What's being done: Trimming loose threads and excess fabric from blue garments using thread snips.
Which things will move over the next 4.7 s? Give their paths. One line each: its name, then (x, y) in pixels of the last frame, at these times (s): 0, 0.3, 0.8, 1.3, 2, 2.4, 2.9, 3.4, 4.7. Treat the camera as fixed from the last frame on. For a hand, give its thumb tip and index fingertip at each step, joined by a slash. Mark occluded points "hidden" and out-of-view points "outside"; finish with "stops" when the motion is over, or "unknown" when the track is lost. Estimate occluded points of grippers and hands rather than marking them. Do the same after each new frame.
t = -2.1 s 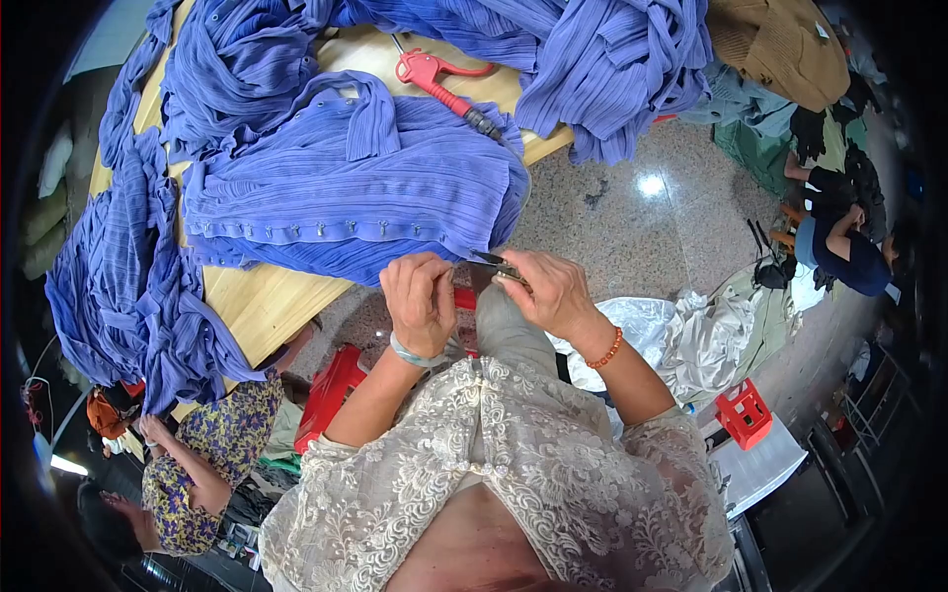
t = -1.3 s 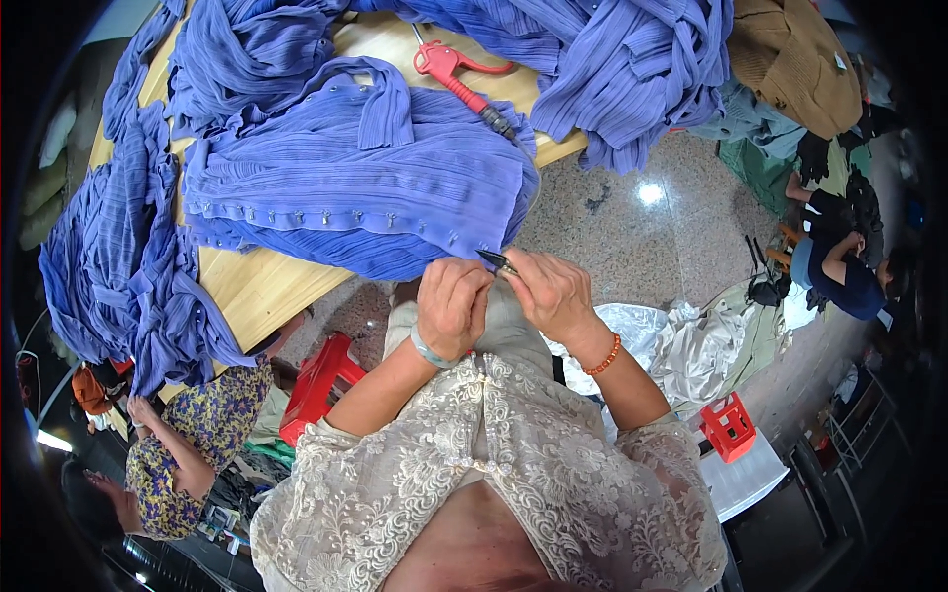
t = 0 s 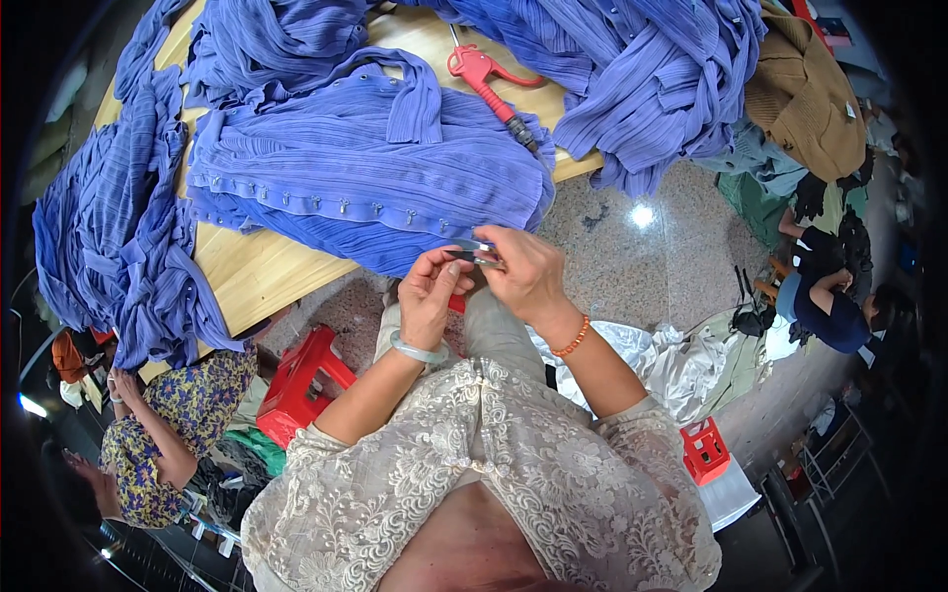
black thread snips: (474, 255) (459, 251) (470, 235) (476, 247) (482, 229) (497, 223) (509, 224) (472, 240) (505, 245)
left hand: (455, 264)/(458, 251) (452, 261)/(454, 250) (454, 265)/(460, 251) (447, 260)/(446, 238) (459, 248)/(459, 234) (467, 244)/(470, 233) (468, 251)/(471, 241) (465, 250)/(469, 237) (478, 251)/(477, 220)
right hand: (486, 250)/(484, 226) (480, 247)/(470, 227) (479, 236)/(477, 222) (481, 243)/(485, 228) (487, 234)/(490, 219) (492, 231)/(495, 218) (499, 234)/(504, 221) (484, 237)/(483, 219) (499, 251)/(494, 238)

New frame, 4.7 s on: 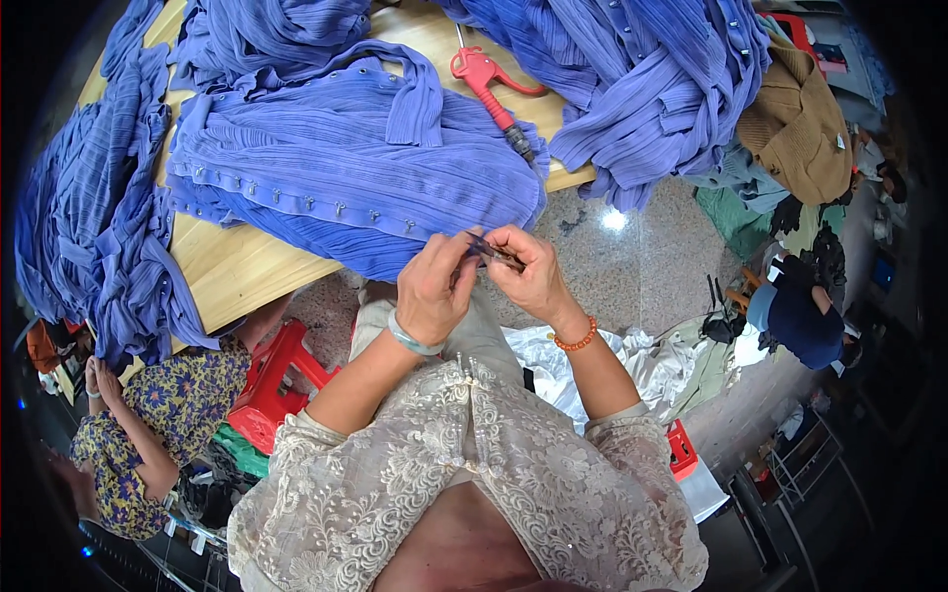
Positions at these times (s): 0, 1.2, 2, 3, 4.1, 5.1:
black thread snips: (496, 253) (488, 266) (477, 242) (238, 143) (436, 23) (427, 18)
red air blow gun: (487, 87) (487, 87) (487, 87) (487, 87) (487, 87) (534, 136)
left hand: (469, 258)/(472, 228) (457, 267)/(456, 261) (418, 246)/(392, 196) (231, 177)/(202, 146) (186, 178)/(182, 154) (263, 173)/(226, 150)
right hand: (489, 259)/(485, 245) (493, 281)/(499, 253) (489, 244)/(501, 224) (292, 156)/(306, 135) (444, 43)/(456, 43) (536, 160)/(536, 129)

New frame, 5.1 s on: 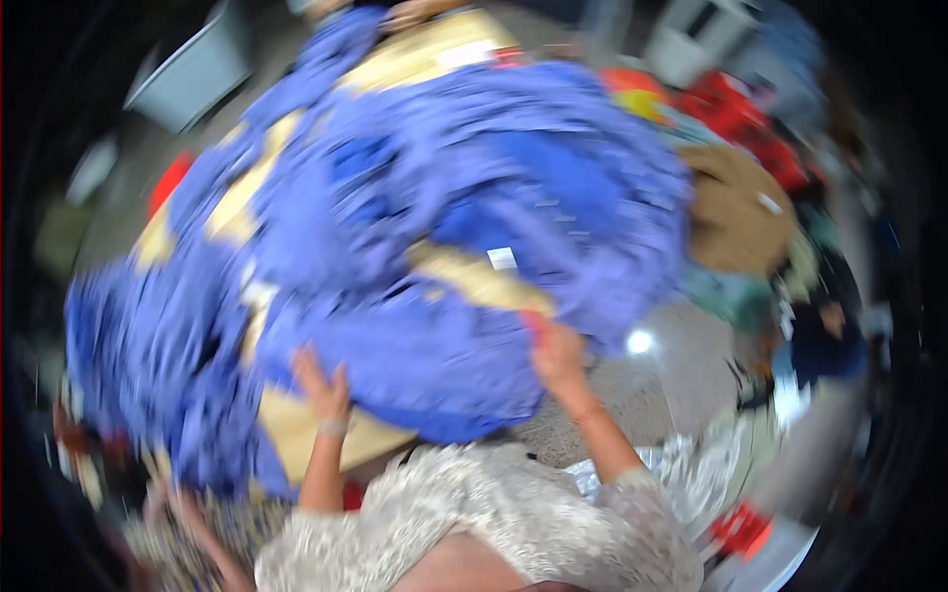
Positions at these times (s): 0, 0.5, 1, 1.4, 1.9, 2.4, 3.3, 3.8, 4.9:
black thread snips: (446, 250) (443, 250) (443, 250) (443, 250) (443, 250) (443, 250) (443, 250) (443, 250) (468, 250)
red air blow gun: (535, 327) (434, 402) (329, 364) (418, 409) (515, 435) (581, 442) (564, 397) (490, 389) (439, 306)
left hand: (340, 367)/(307, 347) (344, 357)/(302, 339) (355, 361)/(309, 340) (364, 375)/(346, 351) (448, 410)/(423, 380) (501, 424)/(504, 395) (353, 399)/(350, 386) (311, 369)/(325, 364) (329, 367)/(321, 363)
right hand: (540, 340)/(535, 318) (459, 406)/(442, 383) (349, 372)/(350, 357) (441, 420)/(438, 400) (530, 441)/(524, 423) (590, 450)/(588, 435) (551, 408)/(556, 401) (484, 399)/(494, 394) (487, 265)/(490, 247)

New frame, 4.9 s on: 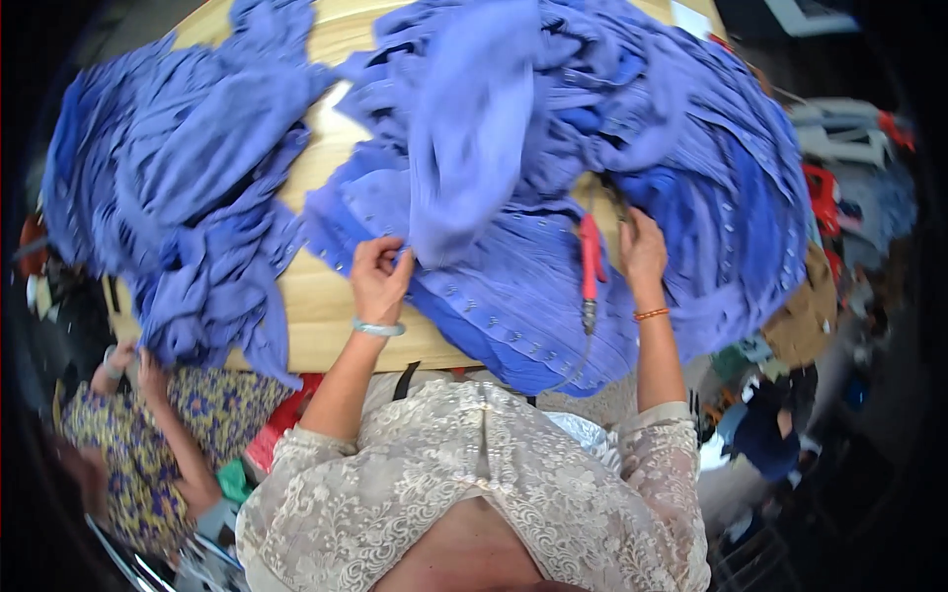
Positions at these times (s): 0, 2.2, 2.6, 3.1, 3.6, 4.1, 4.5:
black thread snips: (619, 203) (477, 273) (475, 272) (458, 272) (401, 260) (492, 243) (481, 263)
left hand: (408, 253)/(397, 244) (381, 251)/(379, 242) (406, 237)/(402, 229) (380, 245)/(380, 238) (380, 256)/(379, 250) (347, 290)/(340, 285) (417, 269)/(426, 256)
right hand: (622, 224)/(631, 209) (482, 288)/(492, 267) (479, 285)/(491, 266) (464, 286)/(470, 262) (426, 276)/(416, 243) (496, 255)/(500, 225) (491, 277)/(491, 244)

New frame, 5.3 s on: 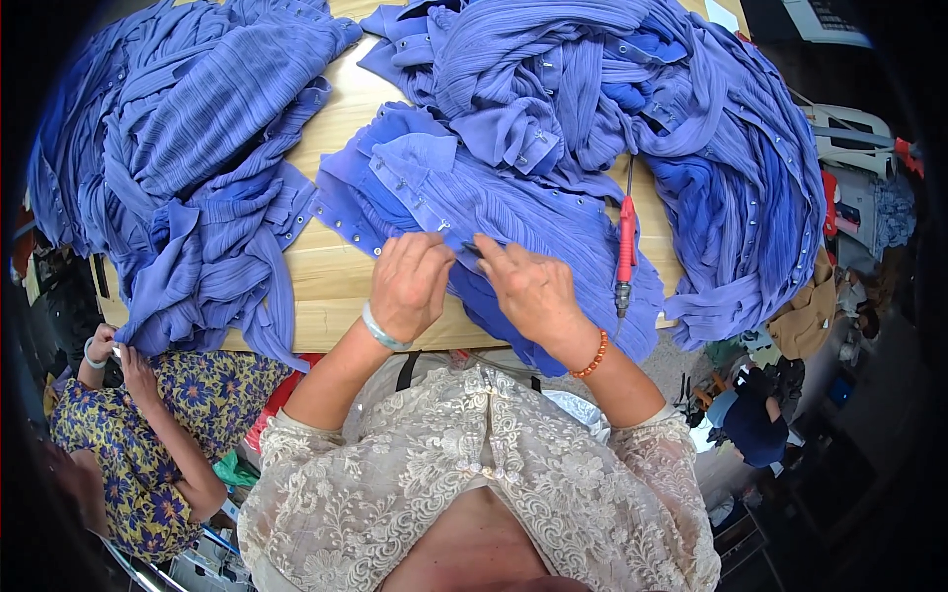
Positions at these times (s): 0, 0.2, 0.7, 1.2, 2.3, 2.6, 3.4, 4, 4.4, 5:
black thread snips: (476, 250) (564, 240) (548, 254) (545, 255) (511, 271) (532, 258) (530, 237) (618, 261) (639, 327) (590, 345)
left hand: (442, 263)/(443, 253) (385, 268)/(377, 264) (489, 256)/(471, 244) (463, 228)/(460, 229) (462, 289)/(457, 288) (396, 244)/(383, 229) (382, 166)/(393, 135) (372, 152)/(381, 130) (367, 149)/(371, 129) (348, 132)/(347, 118)
right hand: (488, 267)/(486, 237) (553, 250)/(559, 220) (545, 270)/(553, 242) (538, 269)/(549, 236) (513, 286)/(514, 255) (526, 271)/(530, 239) (523, 248)/(528, 217) (610, 269)/(613, 248) (629, 323)/(635, 307) (585, 343)/(592, 347)

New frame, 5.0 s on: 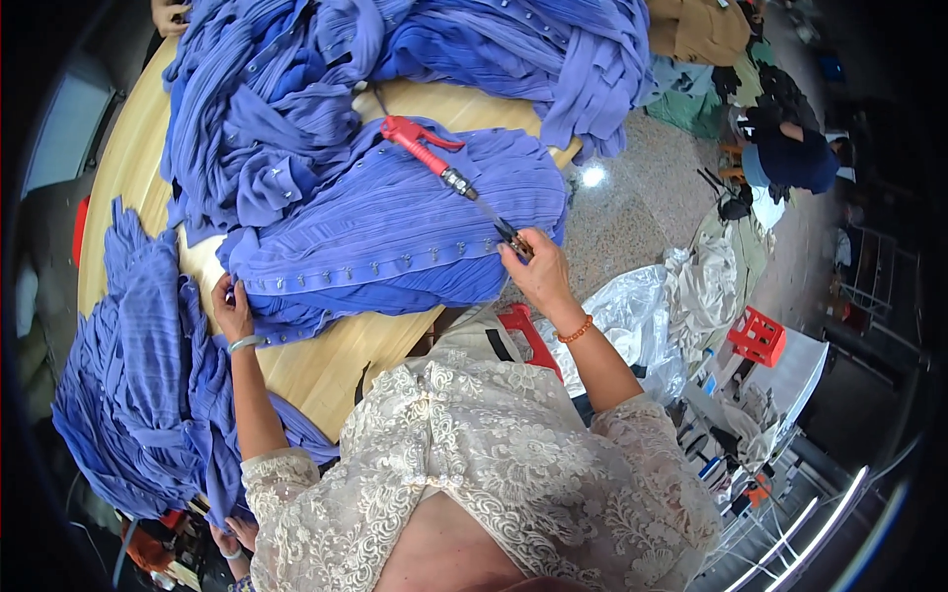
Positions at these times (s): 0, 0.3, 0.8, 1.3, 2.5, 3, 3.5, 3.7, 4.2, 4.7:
black thread snips: (514, 241) (570, 182) (578, 173) hidden (512, 238) (661, 54) outside outside (550, 126) hidden
red air blow gun: (419, 145) (472, 105) (471, 124) stops
blue ribbed garment with clasps: (388, 222) (395, 223) (379, 233) (401, 220) (248, 257) (138, 203) outside outside outside outside
left hand: (236, 281)/(229, 274) (233, 283)/(226, 281) (235, 298)/(228, 299) (403, 352)/(387, 341) (61, 275)/(59, 243) unknown
right hand: (505, 245)/(520, 240) (557, 188)/(565, 187) (588, 170)/(583, 163) (379, 295)/(359, 254) (507, 274)/(458, 264) (564, 284)/(496, 252) outside outside (552, 124)/(543, 127) (498, 161)/(491, 163)

